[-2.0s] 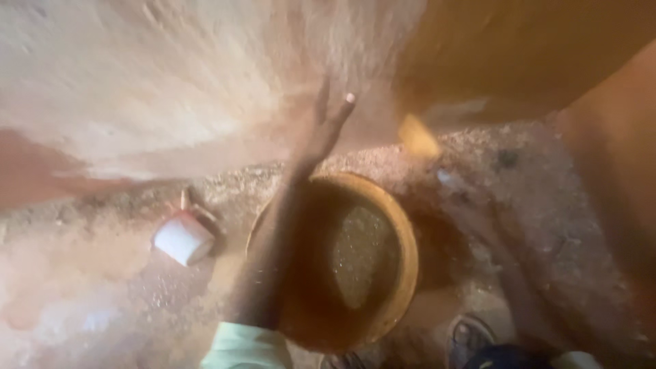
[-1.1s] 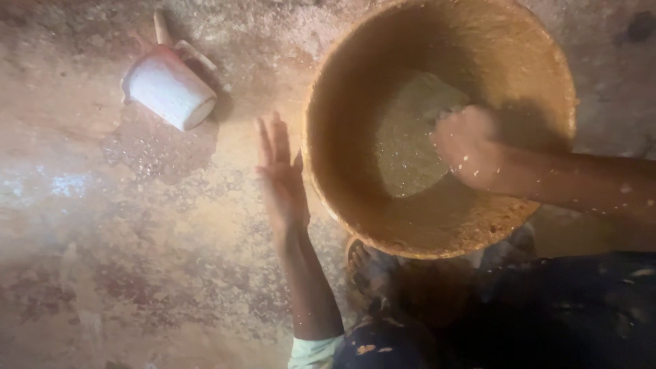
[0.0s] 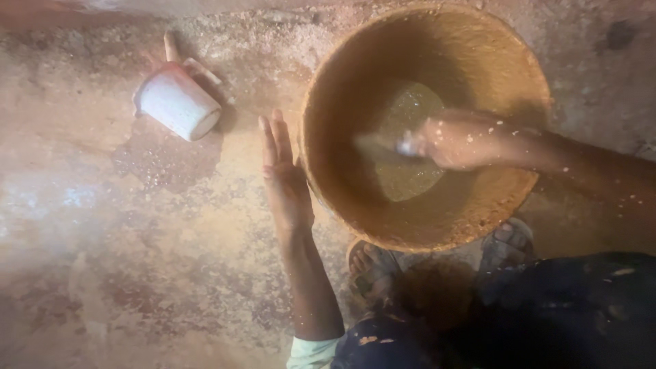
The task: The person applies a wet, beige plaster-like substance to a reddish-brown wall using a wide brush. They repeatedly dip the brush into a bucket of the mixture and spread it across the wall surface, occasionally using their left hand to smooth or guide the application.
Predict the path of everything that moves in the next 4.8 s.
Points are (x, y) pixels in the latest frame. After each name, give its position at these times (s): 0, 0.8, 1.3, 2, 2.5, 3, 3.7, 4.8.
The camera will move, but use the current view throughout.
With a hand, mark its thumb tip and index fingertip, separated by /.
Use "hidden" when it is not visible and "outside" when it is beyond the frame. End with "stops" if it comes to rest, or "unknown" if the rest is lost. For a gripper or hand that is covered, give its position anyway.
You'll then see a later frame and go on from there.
wide paint brush with red and white handle: (398, 147) (403, 170) (628, 9) (474, 49) (585, 23) (615, 32) (598, 40) (514, 25)
left hand: (261, 171)/(260, 120) (253, 143)/(236, 98) outside outside outside outside outside outside
right hand: (419, 151)/(424, 156) (461, 170)/(455, 170) (638, 93)/(614, 93) (489, 74)/(486, 53) (541, 64)/(545, 52) (574, 55)/(577, 48) (587, 44)/(570, 50) (517, 69)/(522, 59)

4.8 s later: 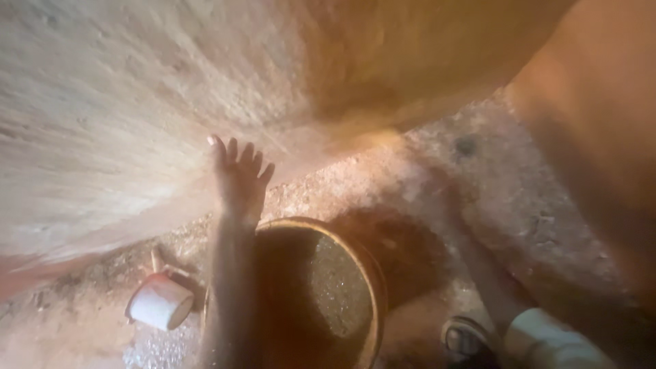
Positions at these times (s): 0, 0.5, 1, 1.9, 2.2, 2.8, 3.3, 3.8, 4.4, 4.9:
wide paint brush with red and white handle: (402, 152) (367, 169) (347, 183) (419, 130) (430, 126) (473, 112) (473, 115) (456, 128) (401, 229) (369, 253)
left hand: (210, 141)/(235, 138) (224, 133)/(246, 132) (212, 139)/(234, 134) (218, 136)/(238, 132) (216, 134)/(238, 128) (222, 132)/(241, 126) (234, 125)/(253, 124) (228, 132)/(247, 130) (163, 246)/(164, 226) (182, 260)/(178, 235)
right hand: (420, 180)/(423, 170) (412, 185)/(415, 174) (385, 192)/(386, 183) (427, 163)/(425, 159) (445, 162)/(446, 151) (469, 153)/(463, 152) (467, 152)/(466, 160) (462, 169)/(460, 151) (469, 202)/(466, 189) (377, 255)/(376, 247)

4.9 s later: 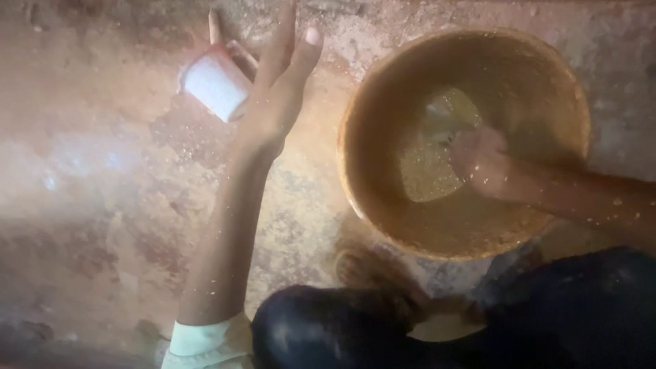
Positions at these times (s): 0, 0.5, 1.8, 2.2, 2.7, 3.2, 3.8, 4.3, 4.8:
wide paint brush with red and white handle: (447, 135) (443, 130) outside outside hidden outside outside outside hidden
left hand: (314, 34)/outside (397, 61)/(368, 9) outside outside outside outside outside outside outside
right hand: (456, 141)/(458, 133) (446, 163)/(447, 163) outside outside outside outside outside outside outside

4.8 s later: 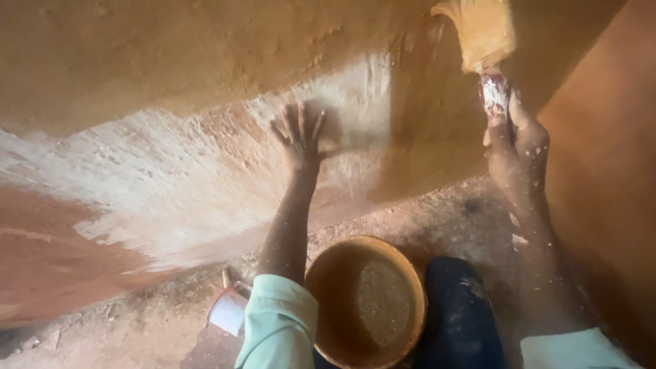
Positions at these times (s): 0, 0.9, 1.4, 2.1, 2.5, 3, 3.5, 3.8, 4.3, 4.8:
wide paint brush with red and white handle: (489, 64) (434, 112) (439, 92) (421, 121) (407, 173) (449, 44) (406, 193) (450, 45) (421, 177) (419, 114)
right hand: (489, 125)/(490, 109) (455, 154)/(454, 141) (458, 136)/(455, 122) (443, 158)/(442, 150) (423, 187)/(422, 178) (459, 107)/(460, 87) (421, 196)/(420, 183) (463, 102)/(466, 81) (436, 190)/(438, 179) (444, 150)/(445, 134)

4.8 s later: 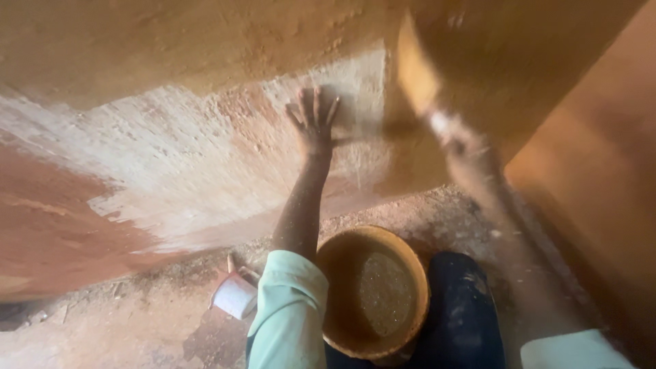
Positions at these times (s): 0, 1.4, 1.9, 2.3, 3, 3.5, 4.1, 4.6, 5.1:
wide paint brush with red and white handle: (430, 107) (421, 244) (391, 280) (412, 316) (396, 312) (398, 338) (400, 304) (430, 281) (427, 246)
left hand: (350, 139)/(340, 93) (338, 164)/(327, 129) (286, 294)/(285, 285) (291, 291)/(290, 282) (298, 289)/(298, 280) (301, 292)/(303, 283) (292, 289)/(298, 277) (279, 257)/(250, 243) (335, 146)/(320, 94)
right hand: (454, 144)/(456, 129) (450, 265)/(448, 247) (412, 298)/(413, 297) (418, 305)/(414, 301) (403, 311)/(418, 314) (405, 330)/(411, 327) (431, 336)/(431, 333) (443, 323)/(437, 308) (430, 269)/(424, 258)

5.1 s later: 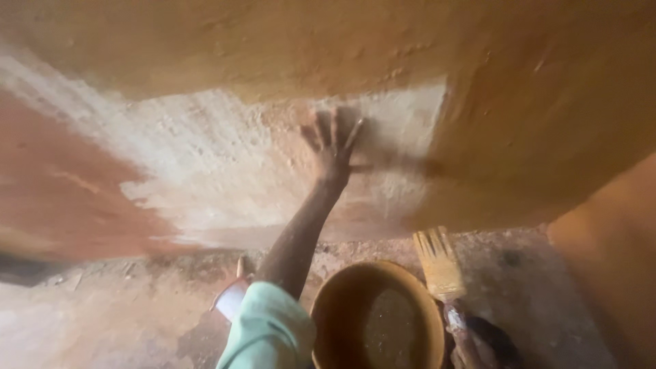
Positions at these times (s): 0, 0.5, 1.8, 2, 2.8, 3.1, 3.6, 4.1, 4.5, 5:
wide paint brush with red and white handle: (447, 293) (467, 154) (474, 137) (446, 157) (422, 226) (456, 135) (423, 214) (414, 211) (442, 135) (410, 225)
left hand: (367, 170)/(362, 116) (372, 170)/(365, 121) (375, 165)/(371, 116) (374, 166)/(371, 116) (374, 159)/(374, 109) (374, 161)/(373, 110) (375, 162)/(373, 110) (372, 156)/(375, 106) (377, 158)/(377, 107) (382, 163)/(378, 109)
right hand: (446, 319)/(440, 305) (470, 202)/(460, 216) (480, 187)/(476, 194) (461, 202)/(463, 199) (438, 239)/(444, 239) (469, 188)/(468, 184) (442, 230)/(444, 231) (421, 219)/(426, 228) (454, 172)/(454, 174) (421, 235)/(426, 247)

